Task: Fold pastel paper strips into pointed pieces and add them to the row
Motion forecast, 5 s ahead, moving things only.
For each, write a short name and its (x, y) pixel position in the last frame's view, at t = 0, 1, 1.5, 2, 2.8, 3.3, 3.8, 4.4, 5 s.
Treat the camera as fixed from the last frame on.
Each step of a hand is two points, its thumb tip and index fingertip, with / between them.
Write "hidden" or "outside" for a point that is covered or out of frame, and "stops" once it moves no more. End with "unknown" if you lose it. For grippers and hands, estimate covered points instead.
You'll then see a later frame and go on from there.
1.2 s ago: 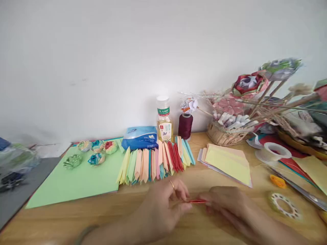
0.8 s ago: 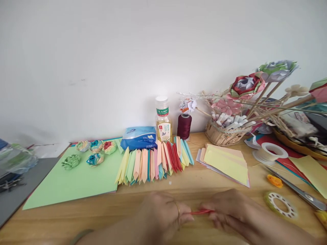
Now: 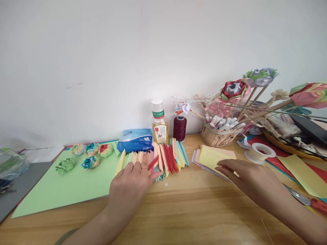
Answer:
red folded paper piece: (152, 163) (147, 168) stops
yellow paper strip: hidden (219, 155) (225, 154) (218, 157) (209, 162) outside outside outside outside
stack of pastel paper strips: (213, 161) (217, 168) (217, 169) (214, 171) (210, 174) (213, 176) stops
left hand: (158, 167)/(151, 158) (180, 203)/(181, 201) (180, 208)/(181, 208) (184, 218)/(184, 216) outside outside outside outside outside

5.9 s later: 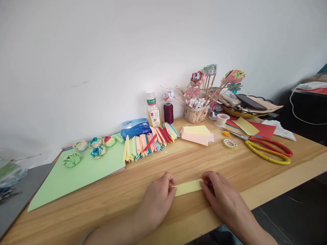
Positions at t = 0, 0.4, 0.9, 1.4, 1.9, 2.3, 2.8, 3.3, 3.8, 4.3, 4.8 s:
yellow paper strip: (188, 187) (190, 188) (190, 186) (195, 183) (193, 187) (187, 188) (187, 188) (188, 195) (189, 177) (179, 173) (181, 176)
left hand: (171, 188)/(173, 186) (171, 189)/(178, 187) (185, 197)/(196, 189) (184, 197)/(194, 187) (181, 206)/(185, 192) (171, 208)/(177, 194) (165, 203)/(175, 196) (164, 198)/(174, 197) (171, 203)/(181, 192) (167, 196)/(174, 186) (167, 195)/(174, 188)
right hand: (204, 180)/(205, 185) (205, 180)/(205, 184) (203, 179)/(204, 183) (204, 190)/(198, 186) (207, 204)/(199, 187) (191, 220)/(184, 194) (210, 201)/(199, 188) (206, 194)/(203, 179) (194, 190)/(196, 200) (184, 196)/(173, 192) (186, 186)/(186, 192)

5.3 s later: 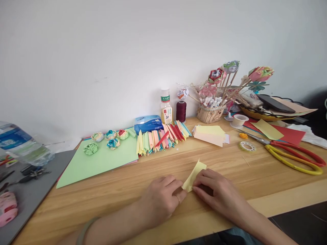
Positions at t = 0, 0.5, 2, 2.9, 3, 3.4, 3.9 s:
yellow paper strip: (194, 176) (194, 176) (196, 177) (205, 201) (205, 200) (203, 197) (202, 201)
left hand: (182, 194)/(183, 194) (182, 197)/(189, 194) (183, 195)/(189, 190) (182, 191)/(188, 185) (182, 189)/(188, 184) (180, 187)/(185, 182) (180, 187)/(188, 181)
right hand: (196, 186)/(197, 191) (199, 185)/(198, 190) (212, 199)/(196, 192) (196, 177)/(197, 180) (196, 176)/(196, 179) (195, 173)/(195, 177) (194, 179)/(192, 183)

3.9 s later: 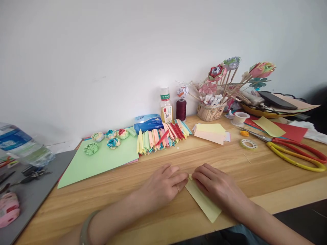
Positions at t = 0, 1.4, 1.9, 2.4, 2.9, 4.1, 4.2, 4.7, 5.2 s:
yellow paper strip: (203, 199) (205, 197) (198, 190) (191, 181) (190, 180) (189, 177) (189, 177) (190, 176) (197, 185)
left hand: (181, 185)/(189, 179) (179, 185)/(189, 180) (178, 182)/(191, 179) (180, 195)/(186, 193) (176, 190)/(183, 194) (185, 195)/(180, 198) (185, 196)/(180, 197) (178, 184)/(180, 180) (175, 181)/(182, 179)
right hand: (195, 178)/(193, 181) (207, 183)/(201, 185) (211, 192)/(209, 200) (199, 192)/(196, 198) (195, 192)/(194, 199) (194, 186)/(194, 191) (194, 186)/(193, 189) (191, 198)/(184, 190) (193, 168)/(190, 169)

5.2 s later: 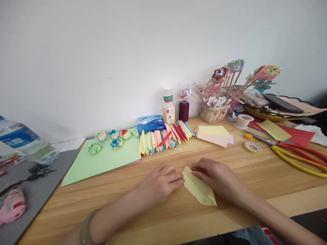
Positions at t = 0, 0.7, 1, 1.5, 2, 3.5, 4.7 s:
left hand: (177, 182)/(185, 180) (181, 183)/(186, 179) (182, 182)/(185, 180) (176, 181)/(187, 180) (172, 180)/(186, 180) (187, 199)/(187, 201) (184, 195)/(186, 200)
right hand: (196, 170)/(193, 171) (195, 176)/(191, 179) (196, 176)/(192, 181) (196, 176)/(190, 178) (200, 178)/(194, 180) (227, 243)/(213, 199) (213, 194)/(213, 203)

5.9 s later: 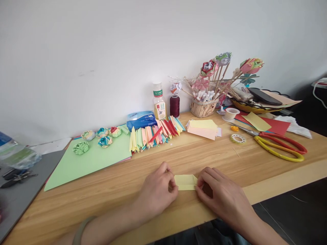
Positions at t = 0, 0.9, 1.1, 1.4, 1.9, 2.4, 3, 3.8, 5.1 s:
yellow paper strip: (185, 182) (185, 183) (184, 184) (181, 187) (178, 187) (183, 180) (183, 178) (182, 176) (180, 175)
left hand: (171, 185)/(173, 189) (174, 190)/(170, 192) (171, 189)/(169, 191) (175, 188)/(174, 177) (174, 181)/(177, 182) (171, 179)/(174, 181) (175, 183)/(176, 186) (170, 178)/(171, 183) (170, 189)/(177, 183)
right hand: (201, 182)/(202, 188) (211, 193)/(198, 191) (211, 198)/(200, 194) (197, 228)/(179, 223) (193, 188)/(184, 181) (200, 181)/(191, 179) (196, 178)/(194, 183) (195, 173)/(196, 180) (188, 208)/(179, 176)

